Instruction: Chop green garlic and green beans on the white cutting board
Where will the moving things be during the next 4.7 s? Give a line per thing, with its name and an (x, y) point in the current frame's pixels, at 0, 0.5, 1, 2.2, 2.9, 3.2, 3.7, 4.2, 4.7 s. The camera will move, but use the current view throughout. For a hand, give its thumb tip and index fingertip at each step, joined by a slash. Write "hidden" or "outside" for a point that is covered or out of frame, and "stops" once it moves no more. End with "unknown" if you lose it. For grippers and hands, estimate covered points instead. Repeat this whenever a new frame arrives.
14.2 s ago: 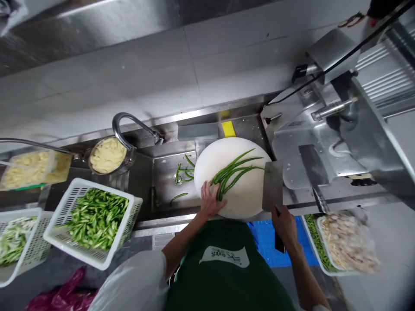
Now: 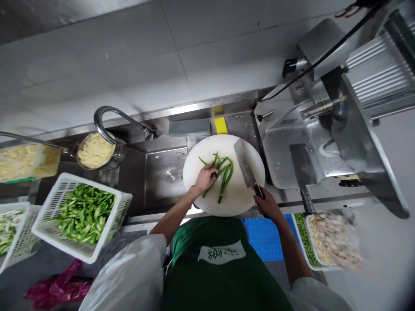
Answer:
steel cleaver with black handle: (245, 164) (245, 165) (245, 165) (247, 165) (245, 164) (251, 159) (250, 161) (252, 161) (254, 160)
left hand: (214, 176)/(219, 174) (218, 177)/(219, 177) (215, 168)/(222, 166) (220, 184)/(218, 182) (199, 177)/(200, 172) (237, 188)/(223, 169) (223, 195)/(221, 179) (215, 181)/(209, 170) (214, 168)/(210, 159)
right hand: (253, 197)/(251, 188) (253, 197)/(251, 189) (253, 197)/(251, 189) (253, 196)/(252, 190) (254, 193)/(252, 189) (257, 187)/(260, 187) (257, 187)/(262, 191) (259, 181)/(260, 179) (260, 181)/(261, 180)

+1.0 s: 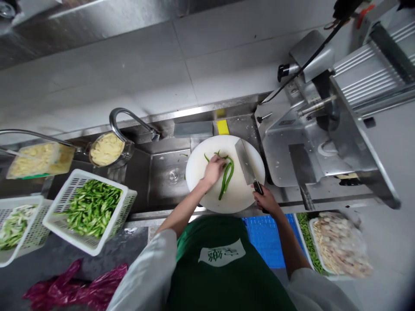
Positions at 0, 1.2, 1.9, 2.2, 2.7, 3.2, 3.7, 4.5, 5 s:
steel cleaver with black handle: (245, 163) (247, 163) (245, 162) (251, 158) (250, 159) (252, 159) (254, 159) (258, 157) (268, 157)
bunch of long green peppers: (222, 172) (220, 169) (212, 173) (224, 171) (218, 174) (222, 173) (223, 168) (224, 175) (223, 175)
left hand: (216, 165)/(222, 164) (221, 181)/(219, 178) (201, 174)/(202, 170) (237, 186)/(224, 167) (223, 192)/(221, 176) (216, 178)/(211, 168) (215, 166)/(212, 158) (202, 177)/(195, 169) (219, 186)/(207, 176)
right hand: (252, 193)/(251, 186) (253, 193)/(252, 187) (253, 189)/(252, 187) (257, 184)/(260, 185) (256, 184)/(261, 189) (258, 179)/(260, 178) (259, 178)/(260, 178) (263, 175)/(265, 177) (268, 176)/(270, 180)

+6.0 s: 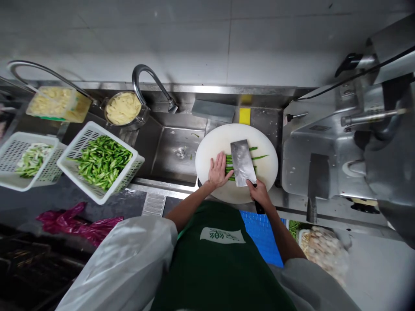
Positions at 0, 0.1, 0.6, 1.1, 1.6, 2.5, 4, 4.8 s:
steel cleaver with black handle: (243, 163) (243, 165) (243, 164) (242, 167) (234, 160) (247, 168) (256, 172) (252, 168)
left hand: (233, 171)/(225, 155) (233, 171)/(226, 155) (222, 165)/(216, 152) (233, 169)/(227, 154) (232, 170)/(227, 155) (239, 169)/(234, 153) (245, 173)/(242, 157) (244, 174)/(241, 160)
right hand: (246, 180)/(248, 185) (247, 183)/(250, 187) (247, 181)/(248, 187) (245, 185)/(247, 191) (235, 179)/(238, 183) (248, 185)/(251, 190) (255, 190)/(255, 193) (244, 184)/(248, 191)

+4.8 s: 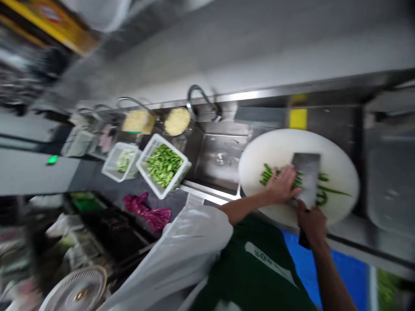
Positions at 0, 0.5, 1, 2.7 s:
steel cleaver with black handle: (305, 180) (375, 207) (326, 192) hidden
bunch of long green peppers: (294, 182) (289, 183) (286, 185) (283, 181)
left hand: (296, 188)/(291, 170) (302, 177)/(303, 168) (301, 188)/(301, 171) (313, 204)/(322, 183)
right hand: (295, 199)/(300, 207) (347, 228)/(340, 239) (325, 215)/(321, 219) unknown

